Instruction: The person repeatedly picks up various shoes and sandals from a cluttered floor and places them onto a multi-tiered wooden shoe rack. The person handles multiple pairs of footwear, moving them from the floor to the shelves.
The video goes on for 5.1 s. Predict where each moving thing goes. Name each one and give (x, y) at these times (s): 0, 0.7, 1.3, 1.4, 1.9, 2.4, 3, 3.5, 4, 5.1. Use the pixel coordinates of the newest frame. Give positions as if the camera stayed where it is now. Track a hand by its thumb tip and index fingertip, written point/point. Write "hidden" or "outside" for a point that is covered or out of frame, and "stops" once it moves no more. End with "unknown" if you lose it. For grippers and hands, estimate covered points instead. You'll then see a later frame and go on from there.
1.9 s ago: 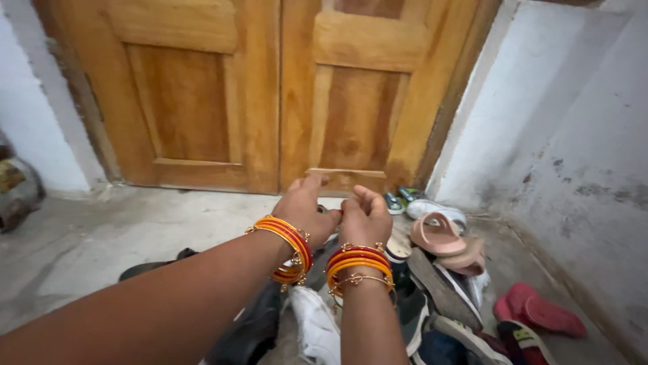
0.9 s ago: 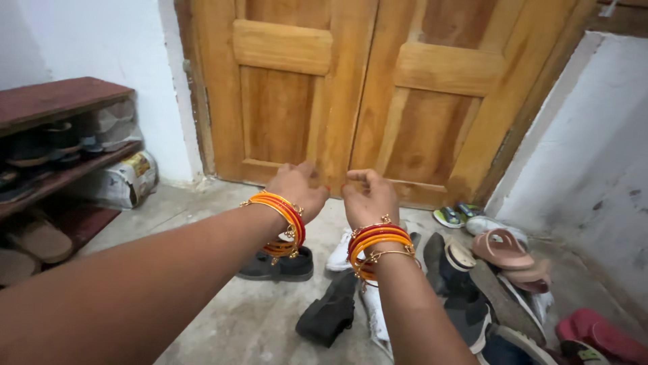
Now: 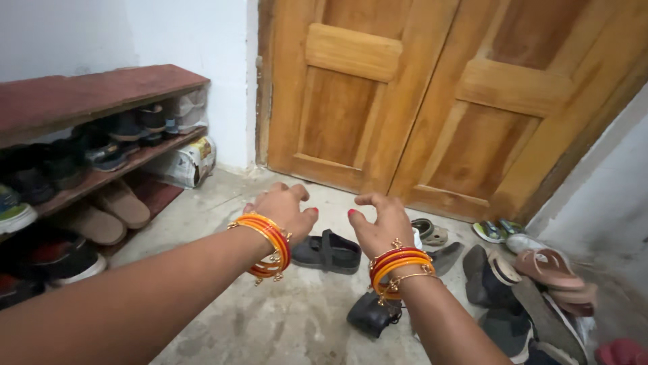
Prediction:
beige clog with green strap: hidden outside outside outside outside outside outside outside outside (6, 202)
blue and lime green sandal: hidden outside outside outside outside outside outside outside outside (70, 207)
left hand: (314, 215)/(304, 199) (198, 248)/(193, 214) (83, 244)/(80, 208) (63, 251)/(66, 207) outside outside outside outside outside (39, 298)/(64, 217)
right hand: (353, 214)/(361, 202) (243, 227)/(251, 210) (98, 239)/(108, 211) (88, 242)/(100, 210) (15, 279)/(8, 223) (22, 269)/(4, 208) (27, 265)/(17, 214) outside outside (104, 258)/(109, 244)

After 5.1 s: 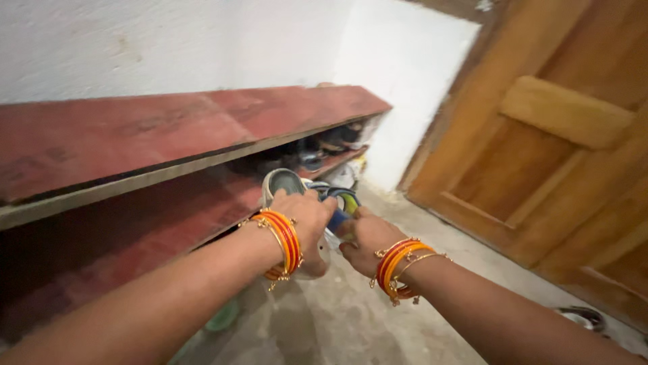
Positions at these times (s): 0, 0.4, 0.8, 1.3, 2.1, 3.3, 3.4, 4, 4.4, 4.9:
beige clog with green strap: (285, 189) (356, 208) (463, 296) (555, 322) outside outside stops
blue and lime green sandal: (337, 206) (415, 226) (529, 240) outside outside outside stops
left hand: (316, 271)/(328, 211) (403, 293)/(405, 241) (491, 296)/(495, 261) (585, 291)/(588, 286) outside outside outside outside outside outside
right hand: (343, 250)/(339, 238) (409, 276)/(414, 263) (517, 292)/(524, 266) outside outside outside outside outside outside outside

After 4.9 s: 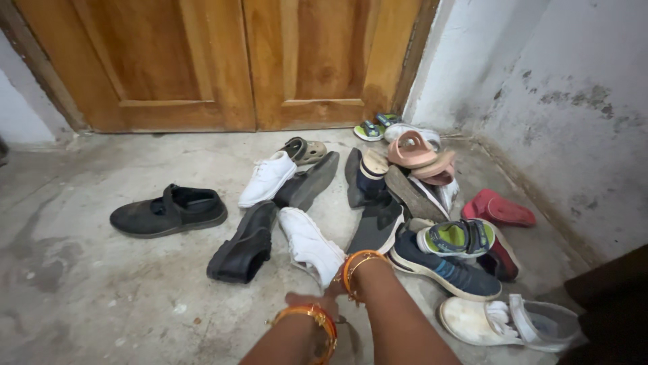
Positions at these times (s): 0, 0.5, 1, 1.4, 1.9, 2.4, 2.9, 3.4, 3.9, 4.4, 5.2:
beige clog with green strap: (342, 340) (299, 329) (332, 238) (325, 239) (309, 184) stops
dark grey shoe with white sole edge: (377, 228) (377, 228) hidden hidden hidden (351, 223) (360, 228) (336, 228) (354, 238) (355, 240) (358, 225)
left hand: (327, 318)/(312, 316) (327, 341)/(310, 322) (327, 255)/(310, 228) (311, 252)/(296, 229) (308, 241)/(294, 225) (317, 249)/(304, 236) (326, 257)/(316, 243) (336, 259)/(326, 242) (330, 262)/(317, 246) (328, 267)/(322, 248) (270, 217)/(262, 191)
right hand: (342, 288)/(352, 278) (342, 284)/(345, 271) (345, 220)/(351, 201) (343, 223)/(354, 207) (380, 233)/(380, 225) (359, 228)/(371, 228) (372, 258)/(381, 260) (356, 248)/(371, 230) (338, 275)/(374, 250) (349, 267)/(362, 270) (281, 196)/(290, 175)

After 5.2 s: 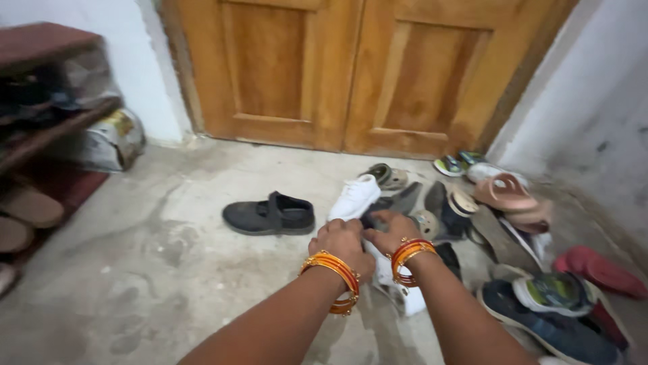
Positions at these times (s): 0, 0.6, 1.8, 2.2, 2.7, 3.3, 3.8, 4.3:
left hand: (365, 256)/(357, 229) (263, 264)/(255, 228) outside outside outside outside outside outside
right hand: (367, 234)/(375, 215) (285, 239)/(297, 221) outside outside outside outside outside outside

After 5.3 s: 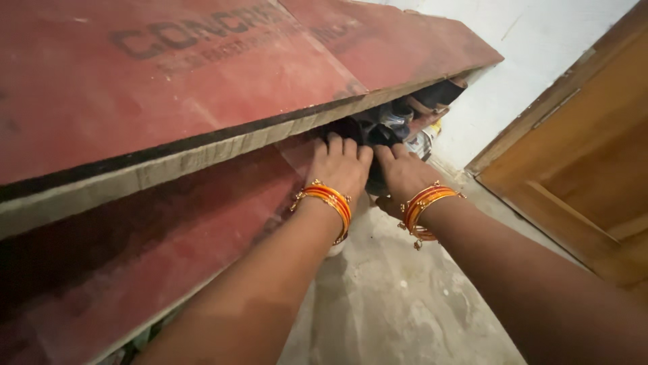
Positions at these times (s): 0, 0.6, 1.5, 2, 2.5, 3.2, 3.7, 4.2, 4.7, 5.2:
black school shoe: (342, 130) (353, 129) (357, 109) (354, 161) (434, 232) (551, 337) outside outside outside outside
black school shoe: (380, 147) (388, 171) (413, 130) (508, 257) outside outside outside outside outside outside
left hand: (361, 164)/(359, 149) (358, 170)/(361, 144) (379, 175)/(371, 133) (397, 231)/(415, 181) (485, 265)/(501, 205) outside/(573, 323) outside outside outside outside
right hand: (378, 204)/(378, 149) (386, 205)/(382, 146) (405, 174)/(392, 102) (456, 245)/(443, 160) (546, 293)/(533, 210) outside outside outside outside outside

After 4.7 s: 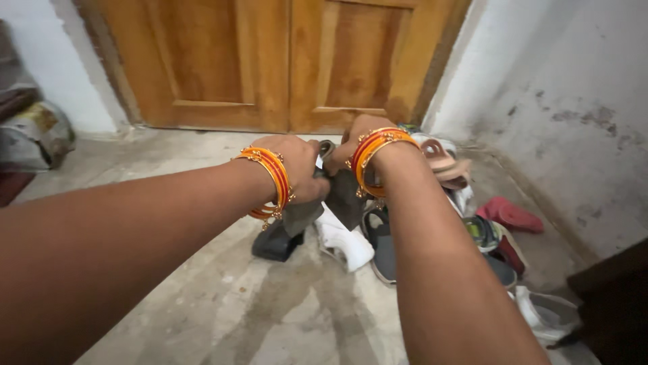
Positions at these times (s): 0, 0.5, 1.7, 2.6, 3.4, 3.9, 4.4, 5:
black school shoe: (302, 213) (362, 231) (350, 189) (350, 189) (350, 189) (350, 189) (350, 189) hidden
black school shoe: (345, 195) (420, 220) hidden (465, 190) (465, 190) (465, 190) (465, 190) hidden
left hand: (326, 187)/(310, 159) (382, 200)/(363, 176) (414, 188)/(389, 175) (409, 212)/(403, 208) (352, 156)/(349, 169) (330, 125)/(326, 137) (277, 116)/(272, 123) (197, 127)/(192, 124)
right hand: (334, 172)/(349, 159) (396, 190)/(416, 182) (424, 182)/(441, 159) (437, 150)/(446, 133) (379, 133)/(395, 114) (359, 115)/(376, 93) (349, 114)/(361, 95) (307, 150)/(317, 131)

